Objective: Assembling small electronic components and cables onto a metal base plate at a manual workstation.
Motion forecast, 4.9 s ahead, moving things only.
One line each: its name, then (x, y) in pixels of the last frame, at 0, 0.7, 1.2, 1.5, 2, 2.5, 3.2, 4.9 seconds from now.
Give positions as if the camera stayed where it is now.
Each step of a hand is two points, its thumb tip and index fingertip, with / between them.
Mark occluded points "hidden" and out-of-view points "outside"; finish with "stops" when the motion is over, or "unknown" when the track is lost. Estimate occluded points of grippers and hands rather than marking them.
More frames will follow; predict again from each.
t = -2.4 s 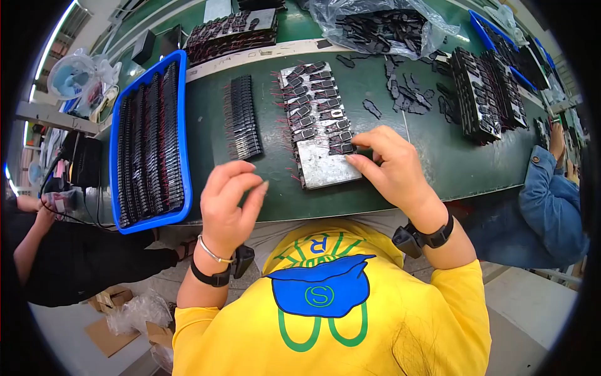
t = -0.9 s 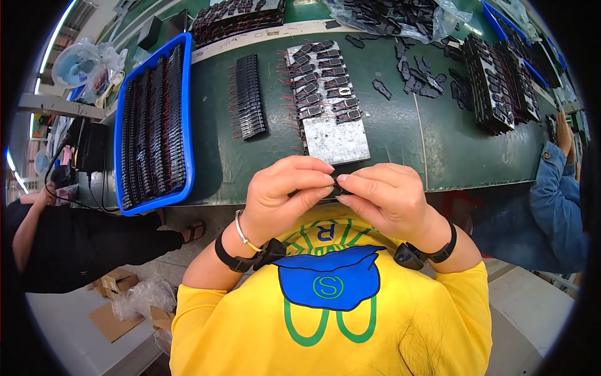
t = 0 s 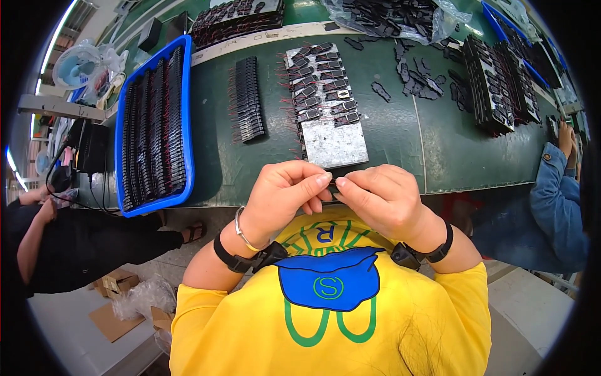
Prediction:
black speaker module with red wires: (333, 185) (335, 196) (321, 201) (324, 200) (333, 186) (344, 186) (339, 193) (338, 199)
flat black plastic cover: (380, 91) (382, 85) (393, 113) (405, 131) (403, 130) (356, 198) (341, 194) (337, 198)
left hand: (321, 175)/(327, 177) (309, 184)/(314, 189) (298, 190)/(302, 193) (303, 189)/(307, 193) (307, 179)/(315, 183) (316, 181)/(326, 182) (321, 186)/(331, 188) (325, 208)/(326, 193)
right hand: (349, 191)/(345, 182) (382, 89)/(382, 71) (400, 123)/(402, 110) (413, 138)/(414, 126) (410, 138)/(410, 124) (367, 205)/(367, 187) (354, 200)/(354, 185) (350, 205)/(351, 195)

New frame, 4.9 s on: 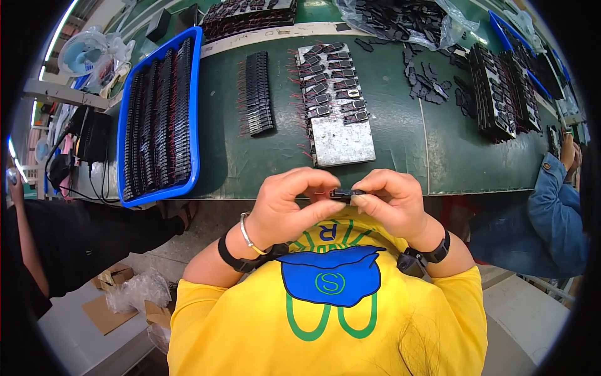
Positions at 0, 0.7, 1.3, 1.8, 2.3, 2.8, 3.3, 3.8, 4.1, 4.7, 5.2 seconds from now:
black speaker module with red wires: (345, 195) (314, 179) (264, 133) stops
flat black plastic cover: (345, 194) (314, 180) (264, 133) hidden hidden hidden hidden hidden hidden hidden hidden
black speaker module with red wires: (356, 118) (356, 118) (355, 115) (357, 136) (339, 177) (341, 179) (341, 171) (342, 176) (333, 189) (331, 197) (336, 190)
left hand: (332, 203)/(334, 188) (302, 190)/(303, 180) (255, 139)/(254, 135) (291, 167)/(288, 153) (322, 176)/(327, 165) (325, 187)/(333, 180) (327, 177)/(333, 171) (326, 172)/(331, 174) (310, 176)/(316, 177) (308, 184)/(314, 187) unknown
right hand: (356, 201)/(358, 191) (366, 179)/(370, 171) (374, 123)/(372, 107) (371, 147)/(373, 133) (347, 187)/(349, 167) (349, 191)/(344, 175) (356, 185)/(350, 172) (356, 186)/(352, 176) (429, 97)/(422, 81) (438, 115)/(428, 102) (418, 114)/(427, 108)

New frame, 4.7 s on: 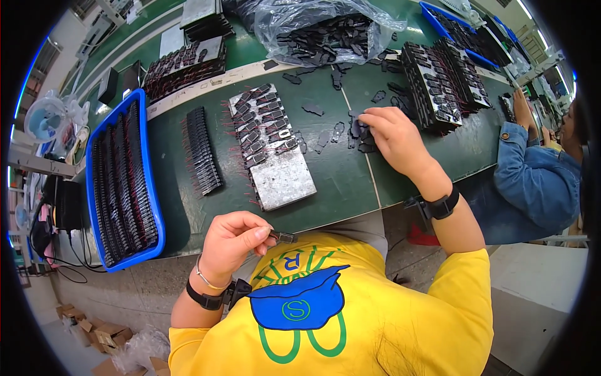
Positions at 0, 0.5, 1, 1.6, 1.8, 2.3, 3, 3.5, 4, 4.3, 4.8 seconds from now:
black speaker module with red wires: (284, 237) (286, 229) (289, 222) (291, 220) (291, 221) (291, 224) (289, 236) (289, 238) (293, 239) stops
flat black plastic cover: (361, 122) (357, 126) (345, 185) (296, 220) (296, 221) (294, 223) (291, 235) (291, 237) (295, 238) stops
right hand: (376, 129)/(363, 119) (357, 133)/(365, 124) (348, 199)/(348, 178) (310, 227)/(305, 215) (310, 227)/(305, 212) (309, 227)/(302, 215) (303, 242)/(300, 229) (300, 244)/(299, 234) stops

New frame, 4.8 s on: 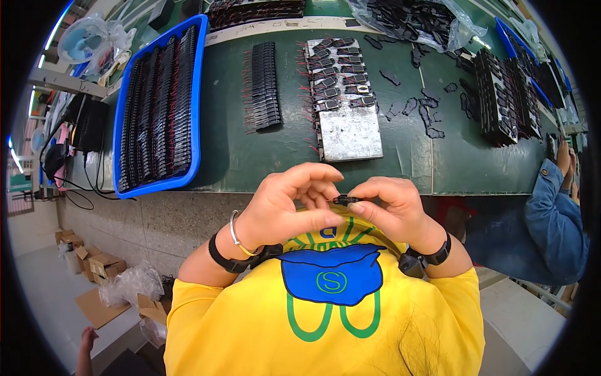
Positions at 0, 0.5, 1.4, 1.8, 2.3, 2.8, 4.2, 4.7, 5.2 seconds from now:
black speaker module with red wires: (347, 200) (347, 202) (271, 130) stops
flat black plastic cover: (347, 200) (346, 202) (272, 130) hidden hidden hidden hidden hidden hidden
black speaker module with red wires: (327, 105) (327, 105) (327, 105) (328, 105) (333, 132) (370, 144) (456, 166) (457, 165) (470, 159)
left hand: (336, 206)/(337, 194) (335, 209)/(334, 199) (263, 140)/(260, 134) (258, 140)/(251, 124) (309, 150)/(309, 133) (298, 154)/(302, 140) (296, 179)/(300, 163) (295, 179)/(298, 163) (291, 174)/(290, 164)
right hand: (355, 208)/(353, 197) (351, 210)/(355, 199) (367, 171)/(371, 158) (343, 113)/(340, 99) (348, 141)/(344, 126) (383, 157)/(387, 143) (462, 175)/(467, 169) (460, 176)/(467, 170) (472, 171)/(480, 164)

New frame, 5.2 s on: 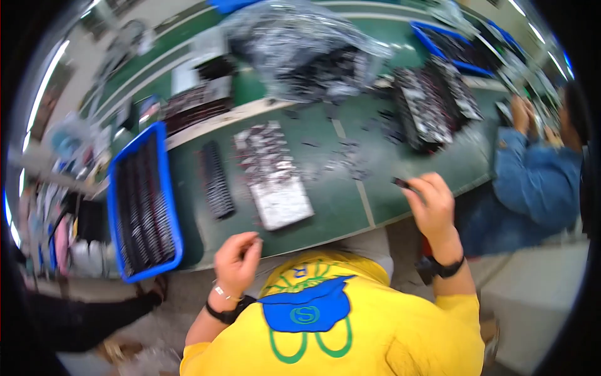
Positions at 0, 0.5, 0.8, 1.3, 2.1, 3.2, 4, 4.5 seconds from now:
black speaker module with red wires: (401, 183) (398, 175) (397, 175) (402, 176) (396, 154) hidden hidden hidden
black speaker module with red wires: (289, 176) (289, 176) (289, 176) (289, 176) hidden hidden (293, 176) (296, 200)
left hand: (255, 244)/(253, 236) (265, 242)/(262, 233) (255, 251)/(253, 239) (159, 78)/(155, 74) (198, 53)/(187, 66) (265, 263)/(260, 261) (259, 258)/(257, 259) (264, 235)/(263, 222)
right hand: (410, 191)/(414, 182) (409, 180)/(409, 173) (407, 181)/(408, 173) (407, 183)/(410, 175) (403, 165)/(409, 152) (217, 41)/(218, 33) (304, 178)/(297, 167) (306, 205)/(300, 193)

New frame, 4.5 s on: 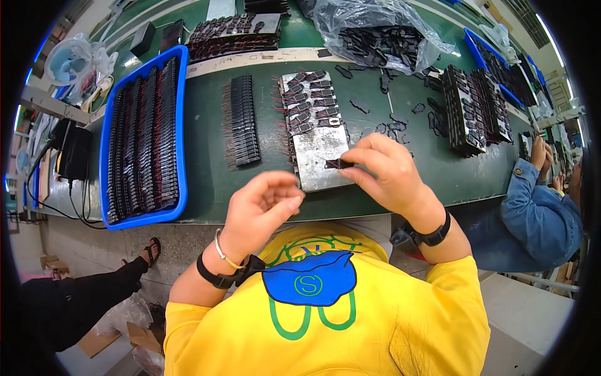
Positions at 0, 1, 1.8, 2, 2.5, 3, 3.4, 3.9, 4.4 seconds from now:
black speaker module with red wires: (338, 164) (331, 195) (326, 192) (326, 192) (325, 192) (321, 194) (317, 202) (314, 201) (311, 200)
flat black plastic cover: (361, 106) (361, 106) (361, 106) (361, 106) (361, 106) (361, 106) (361, 103) (362, 112) (363, 120)
left hand: (295, 197)/(295, 181) (313, 196)/(316, 186) (316, 197)/(319, 191) (320, 188)/(321, 187) (312, 189)/(317, 190) (308, 188)/(313, 190) (292, 194)/(298, 195) unknown
right hand: (348, 172)/(348, 157) (334, 204)/(332, 189) (340, 203)/(338, 192) (342, 199)/(339, 192) (346, 204)/(340, 195) (343, 204)/(339, 190) (367, 105)/(367, 89) (370, 100)/(376, 93) (365, 126)/(366, 116)

